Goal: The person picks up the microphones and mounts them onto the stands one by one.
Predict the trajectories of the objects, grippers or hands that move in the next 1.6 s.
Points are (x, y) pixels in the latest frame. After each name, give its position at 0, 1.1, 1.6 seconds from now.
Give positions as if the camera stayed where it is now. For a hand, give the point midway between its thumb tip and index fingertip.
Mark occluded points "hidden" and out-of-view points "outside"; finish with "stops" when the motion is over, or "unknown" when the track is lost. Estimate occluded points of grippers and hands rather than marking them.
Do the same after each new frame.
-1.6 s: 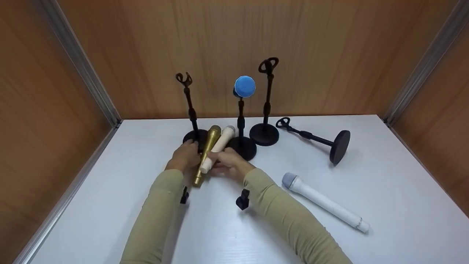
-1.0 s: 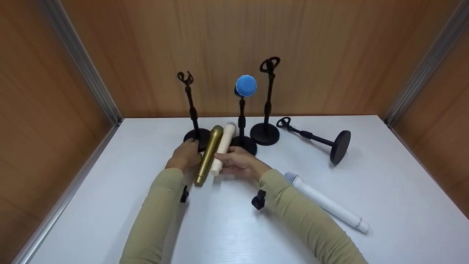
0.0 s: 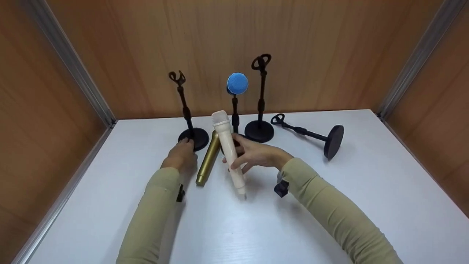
cream microphone: (229, 152) (285, 146) (301, 140)
left hand: (190, 148) (204, 145) (208, 144)
right hand: (224, 151) (281, 151) (295, 142)

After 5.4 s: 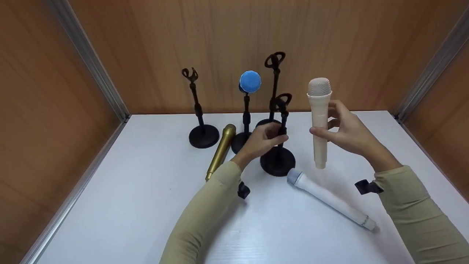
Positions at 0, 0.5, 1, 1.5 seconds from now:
cream microphone: (320, 122) (306, 124) (305, 118) (309, 100)
black microphone stand: (282, 134) (272, 138) stops
left hand: (284, 134) (274, 140) (275, 141) (274, 130)
right hand: (312, 118) (297, 121) (297, 117) (299, 102)

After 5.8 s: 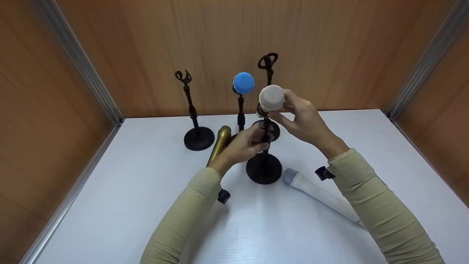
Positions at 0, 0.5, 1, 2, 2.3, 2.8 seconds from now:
right hand: (267, 104) (274, 149) (262, 172) stops

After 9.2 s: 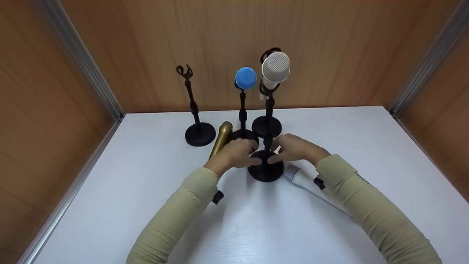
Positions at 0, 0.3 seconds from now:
left hand: (255, 156) (254, 169)

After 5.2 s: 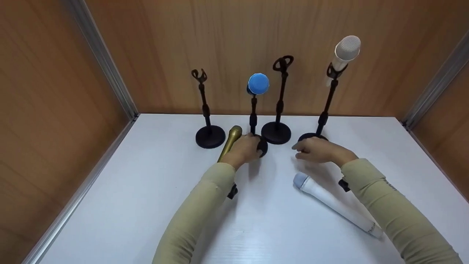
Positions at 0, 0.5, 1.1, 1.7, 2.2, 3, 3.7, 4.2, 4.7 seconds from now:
white microphone with pale blue head: (337, 205) (337, 205) (337, 205) (337, 205) (336, 203) (309, 159) (311, 128) (312, 134) (313, 138)
left hand: (256, 149) (247, 151) stops
right hand: (292, 154) (261, 155) (275, 157) (307, 185) (315, 201) (295, 161) (295, 130) (305, 130) (305, 134)

